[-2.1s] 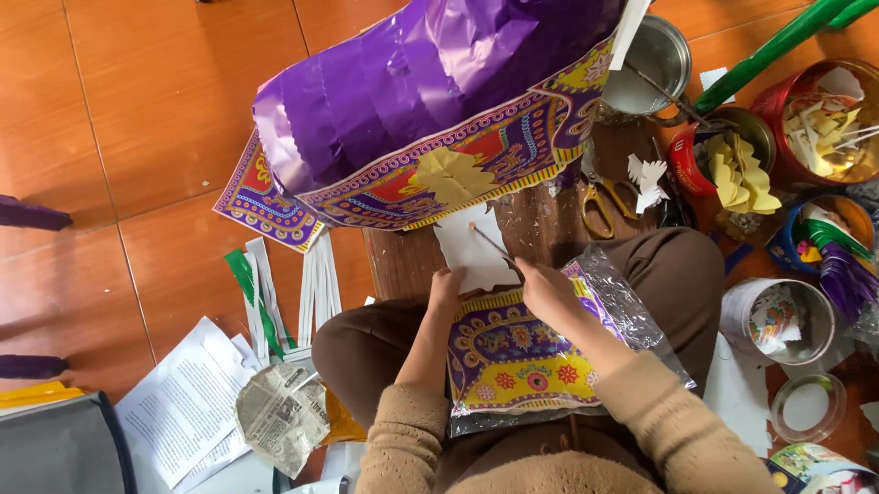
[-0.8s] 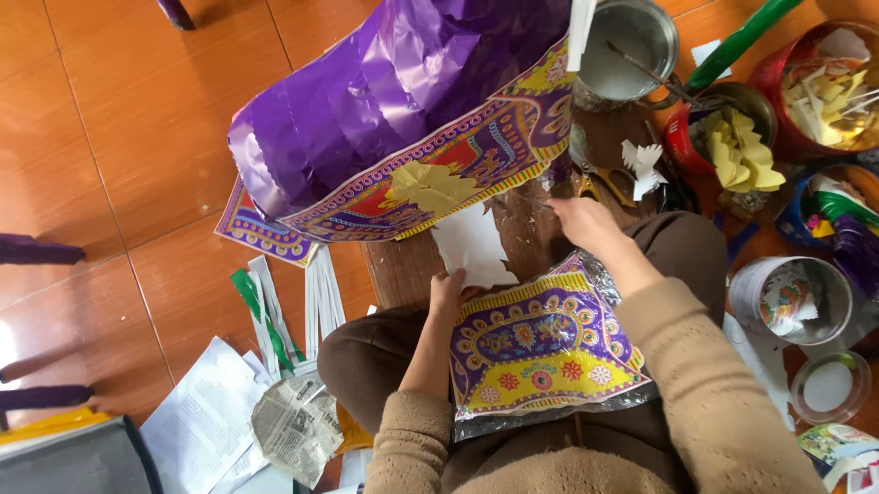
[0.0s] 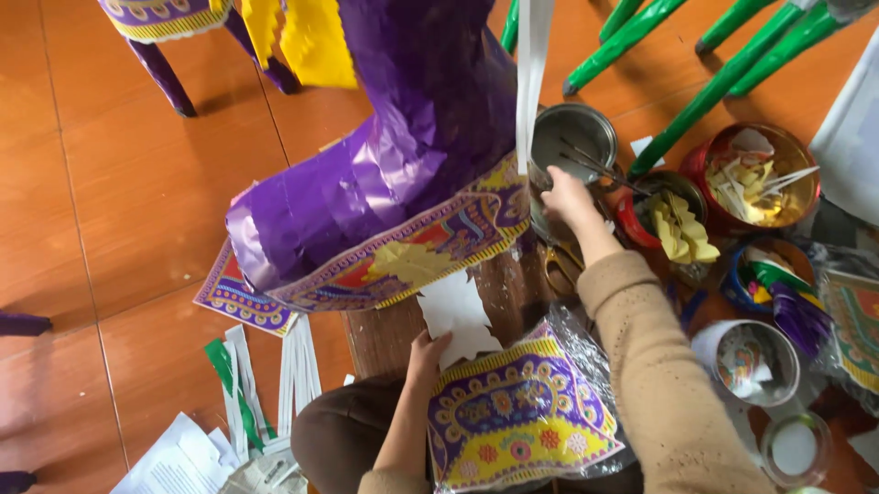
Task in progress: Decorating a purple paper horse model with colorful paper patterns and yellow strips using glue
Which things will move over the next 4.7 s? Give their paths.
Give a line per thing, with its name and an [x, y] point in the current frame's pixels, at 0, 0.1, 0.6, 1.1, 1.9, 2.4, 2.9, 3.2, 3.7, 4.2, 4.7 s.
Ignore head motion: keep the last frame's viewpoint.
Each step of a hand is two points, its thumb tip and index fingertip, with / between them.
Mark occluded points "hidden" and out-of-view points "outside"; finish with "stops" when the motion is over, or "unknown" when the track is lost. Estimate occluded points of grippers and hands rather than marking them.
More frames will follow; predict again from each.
pink paper saddle cutout with white back: [457, 316] [458, 316] [453, 314] [451, 316] [451, 309] [457, 300] [472, 354] [481, 369] [455, 361] [460, 365] [456, 386]
left hand: [455, 331]/[450, 329] [457, 330]/[449, 326] [454, 331]/[443, 321] [450, 329]/[440, 320] [451, 322]/[439, 319] [440, 325]/[446, 309] [457, 355]/[436, 366] [462, 362]/[452, 365] [471, 395]/[469, 369] [455, 402]/[464, 371] [418, 388]/[416, 379]
right hand: [545, 196]/[548, 171] [530, 195]/[539, 167] [544, 216]/[540, 199] [533, 196]/[533, 164] [478, 346]/[472, 341] [475, 338]/[476, 336] [493, 339]/[492, 337] [506, 360]/[506, 348] [484, 376]/[487, 378] [469, 410]/[463, 386] [500, 349]/[482, 306]

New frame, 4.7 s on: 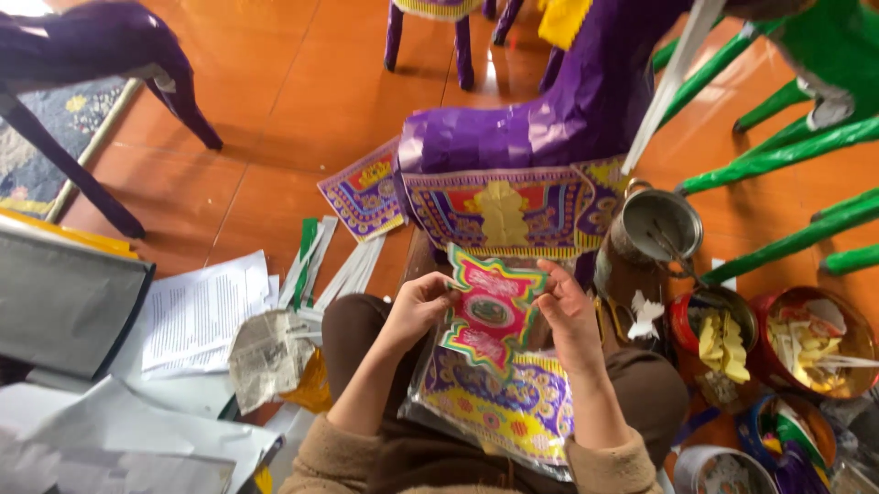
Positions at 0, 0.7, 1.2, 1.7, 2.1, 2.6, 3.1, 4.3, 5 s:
pink paper saddle cutout with white back: [490, 310] [464, 161] [489, 130] [486, 130] [486, 144] [487, 145] [486, 140] [470, 137] [470, 137]
left hand: [462, 297]/[465, 290] [422, 127]/[406, 129] [462, 115]/[453, 114] [473, 157]/[462, 118] [473, 182]/[461, 114] [473, 187]/[461, 112] [469, 196]/[463, 114] [510, 231]/[511, 198] [500, 275]/[505, 269]
right hand: [542, 294]/[541, 268] [500, 122]/[503, 142] [516, 120]/[518, 107] [515, 126]/[516, 120] [453, 91]/[465, 114] [462, 87]/[489, 93] [500, 187]/[511, 122] [596, 291]/[601, 287] [662, 274]/[660, 268]

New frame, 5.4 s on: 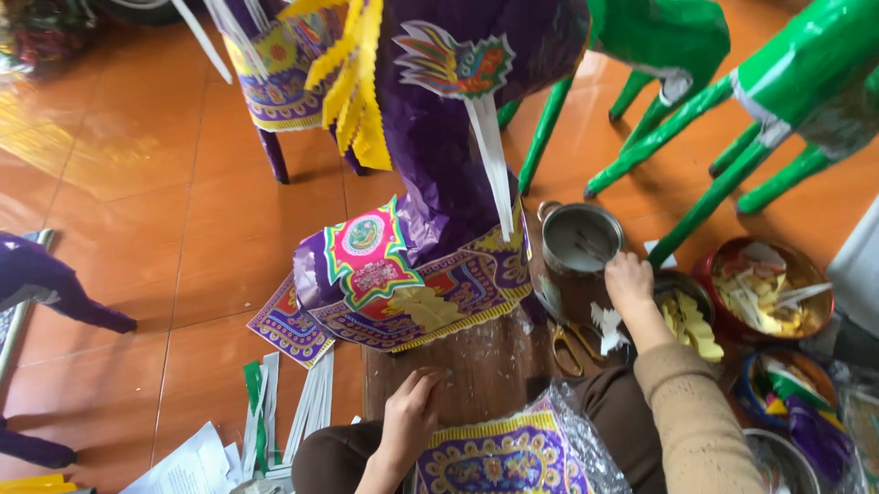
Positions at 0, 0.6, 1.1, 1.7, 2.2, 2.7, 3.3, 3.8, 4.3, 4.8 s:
dark glue stick with white swab tip: [611, 261] [575, 291] [501, 272] [448, 239] [518, 295] [459, 203] [432, 216] [444, 221] [433, 205] [453, 237]
left hand: [440, 383]/[445, 376] [391, 213]/[362, 190] [366, 173]/[367, 172] [362, 180]/[362, 175] [383, 174]/[375, 173] [316, 135]/[316, 88] [341, 139]/[329, 76] [366, 161]/[358, 109] [329, 115]/[296, 70] [369, 125]/[346, 79]
right hand: [615, 269]/[613, 268] [578, 300]/[568, 293] [521, 313]/[505, 288] [471, 291]/[459, 262] [535, 341]/[531, 311] [472, 268]/[468, 221] [450, 262]/[438, 217] [471, 270]/[458, 234] [461, 255]/[443, 222] [481, 274]/[458, 254]

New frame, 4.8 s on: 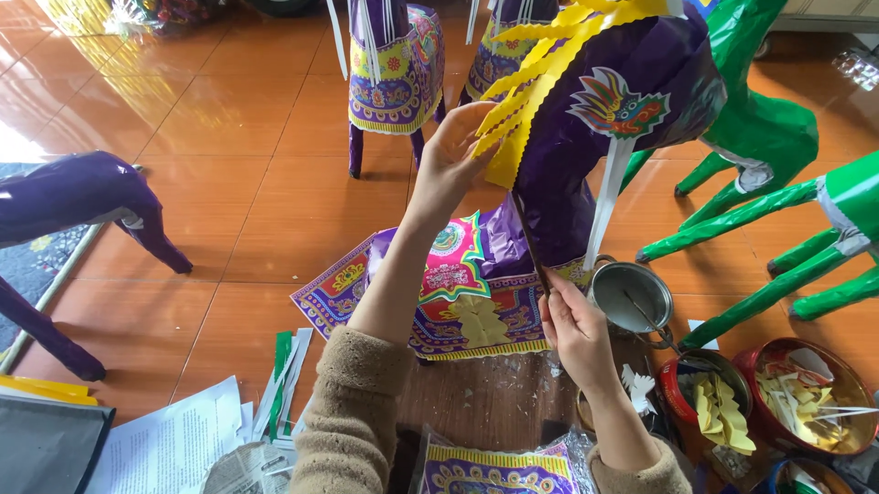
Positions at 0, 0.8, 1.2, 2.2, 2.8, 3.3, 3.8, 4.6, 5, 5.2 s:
purple paper horse with yellow mane: [522, 240] [522, 240] [522, 240] [522, 240] [522, 240] [559, 258] [513, 206] [499, 244] [497, 224] [497, 224]
dark glue stick with white swab tip: [536, 258] [517, 166] [536, 165] [743, 288] [661, 330] stops
left hand: [504, 143]/[495, 101] [513, 149]/[513, 99] [519, 151]/[522, 118] [522, 188]/[505, 142] [567, 321]/[564, 292] [612, 376]/[601, 376] [516, 386]/[506, 368] [442, 361]/[427, 329] [439, 411]/[439, 398] [455, 357]/[459, 340]
right hand: [556, 298]/[537, 275] [573, 129]/[540, 95] [561, 123]/[535, 92] [754, 256]/[749, 234] [598, 307]/[597, 282] [559, 236]/[566, 213] [555, 299]/[566, 282] [544, 372]/[545, 347] [656, 345]/[649, 331] [666, 347]/[656, 333]

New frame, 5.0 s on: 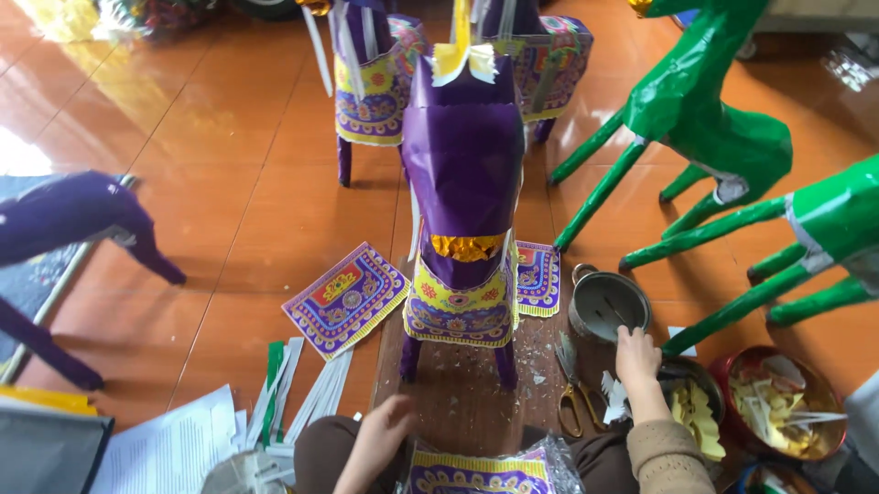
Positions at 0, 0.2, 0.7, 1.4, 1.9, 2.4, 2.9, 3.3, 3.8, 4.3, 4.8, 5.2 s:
purple paper horse with yellow mane: [463, 240] [463, 240] [486, 216] [479, 231] [476, 236] [476, 235] [483, 232] [489, 232] [483, 229] [474, 224] [478, 238] [474, 242]
dark glue stick with white swab tip: [632, 329] [630, 331] [601, 362] [623, 301] [589, 247] [590, 210] [581, 173] [605, 146] [581, 153] [540, 195] [473, 190] [506, 200]
left hand: [412, 418]/[413, 405] [419, 371]/[423, 354] [544, 201]/[433, 153] [482, 234]/[426, 184] [478, 233]/[409, 180] [478, 236]/[411, 180] [495, 235]/[423, 177] [497, 245]/[462, 183] [492, 247]/[460, 190] [489, 245]/[449, 181] [472, 246]/[454, 190] [483, 253]/[454, 189]
right hand: [629, 348]/[623, 335] [637, 350]/[628, 336] [603, 377]/[599, 359] [626, 332]/[609, 316] [606, 263]/[592, 253] [607, 224]/[591, 219] [624, 185]/[592, 177] [596, 157]/[584, 156] [531, 163]/[528, 190] [506, 200]/[500, 211] [513, 222]/[464, 190] [453, 215]/[471, 189]

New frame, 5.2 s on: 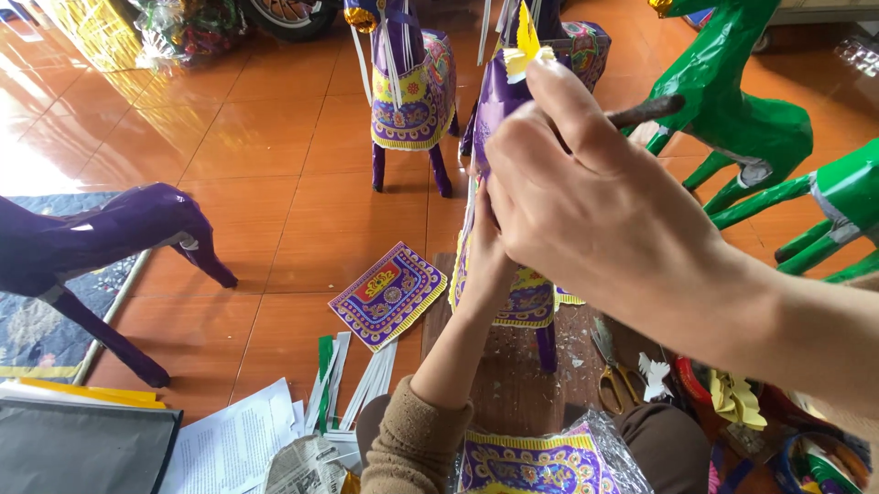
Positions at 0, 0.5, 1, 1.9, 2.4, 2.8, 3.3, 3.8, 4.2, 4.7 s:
purple paper horse with yellow mane: [511, 220] [522, 209] [521, 210] [517, 203] [523, 209] [523, 211] [522, 208] [514, 212] [501, 217] [501, 217]
dark glue stick with white swab tip: [577, 133] [671, 182] [690, 180] [566, 269] [513, 298] [510, 298] [545, 308] [588, 283] [671, 337] [637, 328]
left hand: [533, 210]/[502, 162] [537, 217]/[502, 165] [526, 222]/[497, 168] [452, 201]/[485, 174] [460, 195]/[497, 169] [458, 198]/[493, 172] [457, 199]/[493, 176] [443, 206]/[479, 178] [475, 319]/[479, 309] [477, 331]/[487, 328]
right hand: [529, 156]/[540, 138] [695, 149]/[676, 167] [738, 176]/[684, 178] [571, 296]/[549, 282] [520, 320]/[494, 302] [514, 322]/[490, 304] [553, 334]/[529, 313] [602, 302]/[586, 288] [665, 334]/[661, 327] [635, 335]/[634, 322]

